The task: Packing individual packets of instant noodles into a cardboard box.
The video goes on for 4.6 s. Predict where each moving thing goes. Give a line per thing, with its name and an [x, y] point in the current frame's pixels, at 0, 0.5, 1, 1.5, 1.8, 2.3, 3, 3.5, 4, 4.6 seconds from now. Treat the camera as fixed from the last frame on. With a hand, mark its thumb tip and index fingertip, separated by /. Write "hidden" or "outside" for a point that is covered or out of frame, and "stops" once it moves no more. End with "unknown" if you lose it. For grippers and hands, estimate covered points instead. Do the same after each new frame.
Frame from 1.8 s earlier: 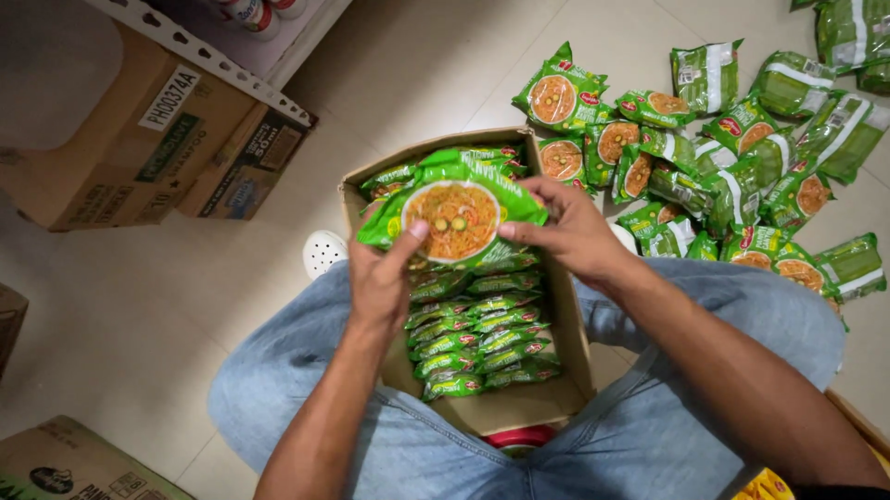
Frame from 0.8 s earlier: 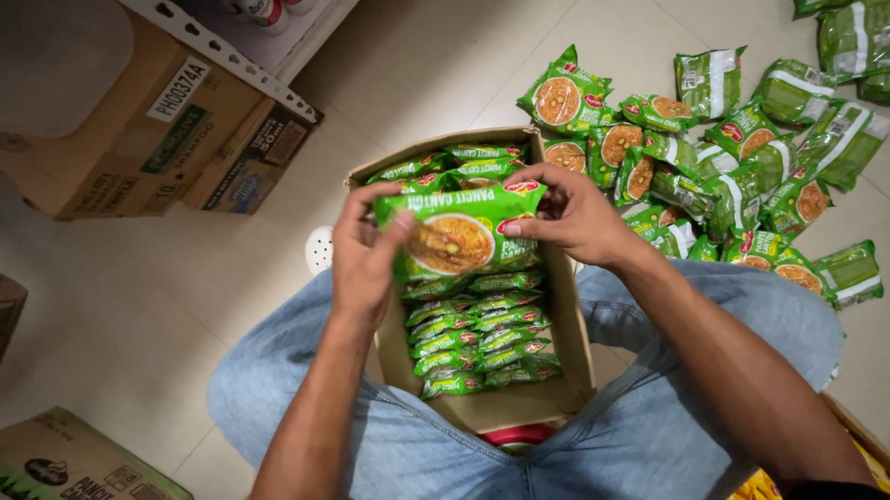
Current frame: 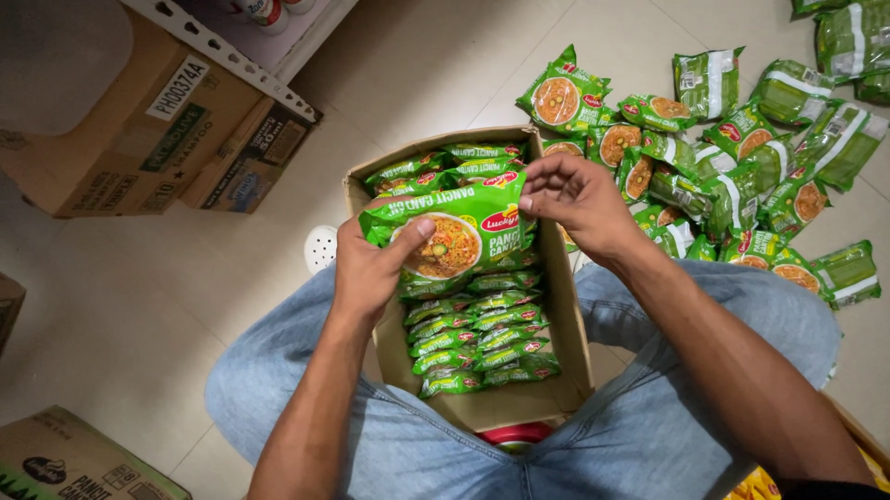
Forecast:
green instant noodle packet: [449, 233] [458, 224] [476, 226] [503, 262] [503, 255] [511, 244] [530, 234] hidden hidden hidden
green instant noodle packet: [634, 176] [634, 176] [634, 176] [634, 176] [634, 176] [634, 176] [634, 176] [634, 176] [634, 176] [649, 187]
left hand: [428, 225]/[422, 206] [405, 210]/[410, 208] [427, 235]/[427, 226] [471, 287]/[459, 253] [468, 274]/[470, 259] [472, 252]/[474, 242] [525, 251]/[522, 204] [547, 226]/[528, 179] [537, 205]/[512, 166] [650, 190]/[623, 169]
right hand: [528, 201]/[527, 179] [536, 180]/[533, 177] [536, 214]/[537, 207] [542, 249]/[542, 247] [535, 247]/[532, 244] [554, 241]/[565, 235] [544, 229]/[553, 220] [592, 207]/[604, 166] [757, 193]/[764, 171] [675, 205]/[654, 209]

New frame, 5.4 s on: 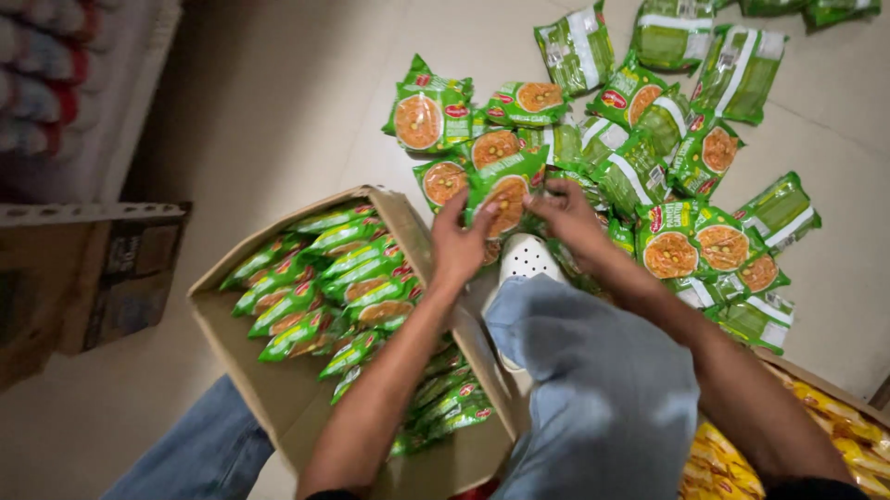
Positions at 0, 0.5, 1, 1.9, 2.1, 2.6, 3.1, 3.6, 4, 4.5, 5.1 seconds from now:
green instant noodle packet: [505, 194] [275, 334] [227, 365] [229, 337] [235, 333] [232, 327] [232, 366] [237, 364] [249, 384] [335, 372] [338, 360]
left hand: [488, 201]/[473, 187] [204, 378]/[225, 344] [139, 402]/[138, 385] [193, 407]/[179, 382] [192, 409]/[191, 388] [205, 410]/[196, 388] [143, 424]/[131, 407] [138, 423]/[133, 418] [176, 447]/[155, 396] [302, 405]/[290, 376] [305, 384]/[305, 362]
right hand: [530, 197]/[544, 186] [359, 326]/[351, 307] [305, 318]/[306, 321] [310, 274]/[305, 282] [312, 270]/[302, 277] [306, 267]/[290, 267] [310, 288]/[296, 286] [321, 268]/[318, 268] [318, 287]/[320, 288] [368, 348]/[368, 340] [362, 337]/[360, 326]

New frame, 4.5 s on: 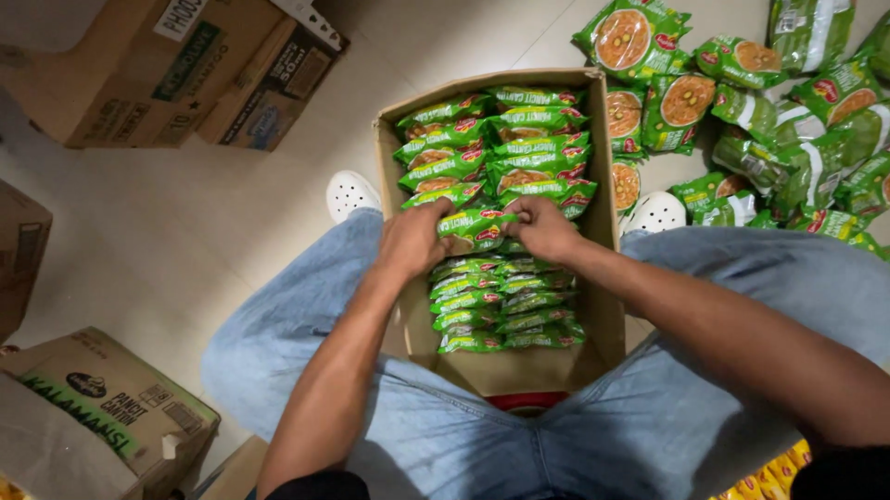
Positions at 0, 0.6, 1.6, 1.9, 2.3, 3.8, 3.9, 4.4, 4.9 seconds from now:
green instant noodle packet: [680, 110] [680, 110] [680, 110] [680, 110] [680, 110] [654, 62] [595, 74] [504, 166] [485, 212]
left hand: [451, 239]/[449, 210] [436, 232]/[443, 214] [466, 221]/[444, 166] [602, 129]/[593, 80] [692, 121]/[689, 74] [587, 109]/[579, 76] [519, 140]/[518, 97] [428, 188]/[429, 180] [409, 174]/[410, 163]
right hand: [503, 226]/[504, 221] [497, 216]/[496, 207] [476, 227]/[480, 179] [787, 80]/[791, 27] [736, 161]/[719, 164] [763, 55]/[750, 51] [708, 61]/[696, 61] [582, 144]/[578, 147] [563, 175]/[551, 176]

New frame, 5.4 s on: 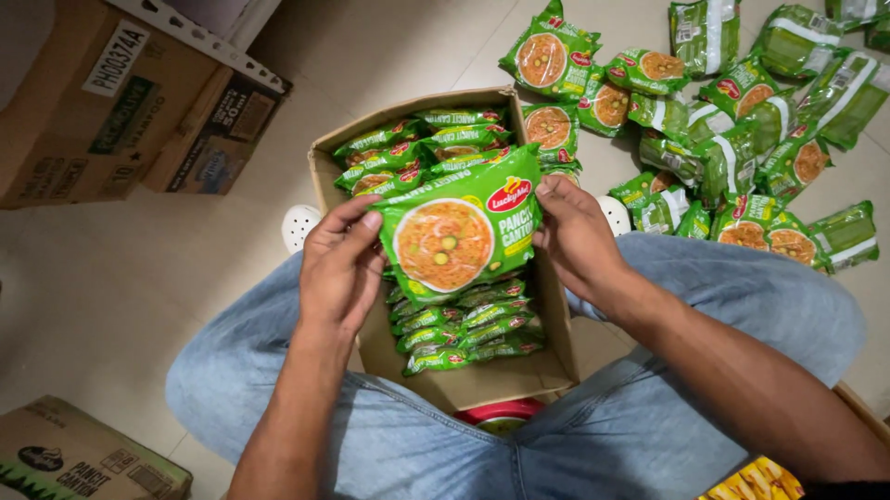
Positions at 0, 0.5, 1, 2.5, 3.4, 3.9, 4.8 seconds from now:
green instant noodle packet: [459, 229] [433, 230] [422, 227] [478, 245] [484, 239] [489, 237] hidden
left hand: [377, 221]/[379, 199] [423, 235]/[419, 208] [406, 230]/[401, 204] [470, 247]/[463, 235] [470, 253]/[474, 228] [466, 249]/[470, 223] [494, 251]/[481, 197]
right hand: [541, 186]/[528, 186] [518, 201]/[509, 192] [510, 217]/[506, 210] [523, 232]/[515, 223] [520, 244]/[508, 228] [520, 255]/[510, 241] [505, 266]/[502, 220]

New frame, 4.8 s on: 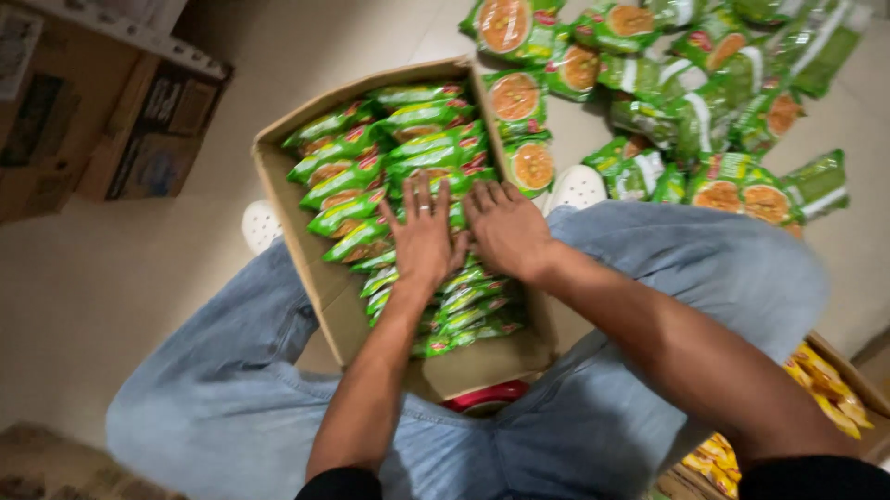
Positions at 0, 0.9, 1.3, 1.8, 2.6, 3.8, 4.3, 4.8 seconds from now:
green instant noodle packet: [634, 178] [650, 190] [681, 191] [802, 70] [382, 256] [409, 264] [406, 303] [423, 327]
left hand: [462, 232]/[442, 176] [636, 199]/[622, 171] [674, 199]/[673, 193] [666, 115]/[632, 60] [307, 259]/[305, 254] [385, 302]/[377, 259] [381, 327]/[386, 290] [399, 345]/[404, 312]
right hand: [472, 247]/[465, 199] [648, 220]/[639, 214] [643, 217]/[690, 187] [804, 113]/[801, 43] [433, 228]/[427, 220] [420, 253]/[409, 230] [425, 291]/[408, 267] [440, 321]/[444, 313]

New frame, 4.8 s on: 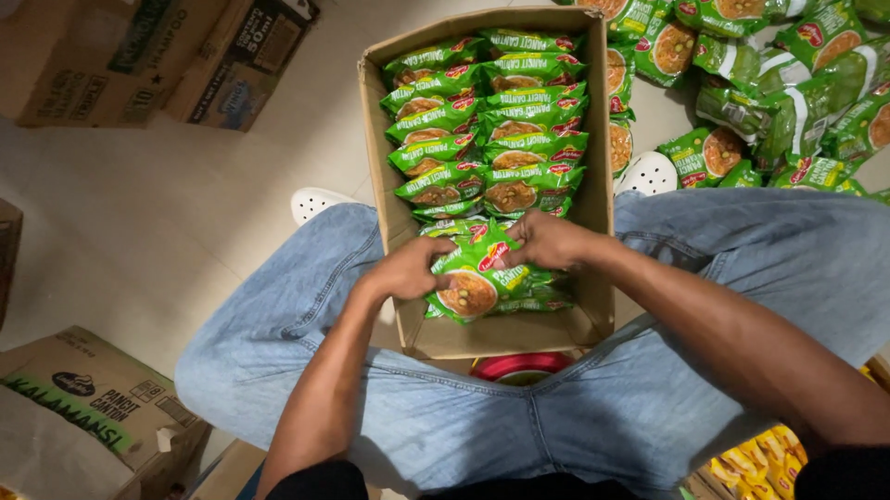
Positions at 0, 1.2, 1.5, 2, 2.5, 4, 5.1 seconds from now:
green instant noodle packet: [477, 274] [459, 194] [469, 202] [466, 204] [465, 200] hidden hidden
green instant noodle packet: [758, 200] [758, 200] [758, 200] [758, 200] [758, 200] [758, 200] [700, 140]
left hand: [455, 286]/[462, 257] [426, 212]/[433, 178] [434, 217]/[446, 188] [428, 213]/[434, 195] [429, 210]/[434, 189] [569, 127]/[559, 94] [728, 121]/[714, 119]
right hand: [498, 267]/[500, 263] [489, 209]/[490, 192] [493, 212]/[497, 189] [488, 218]/[490, 187] [486, 223]/[491, 182] outside [786, 141]/[808, 121]

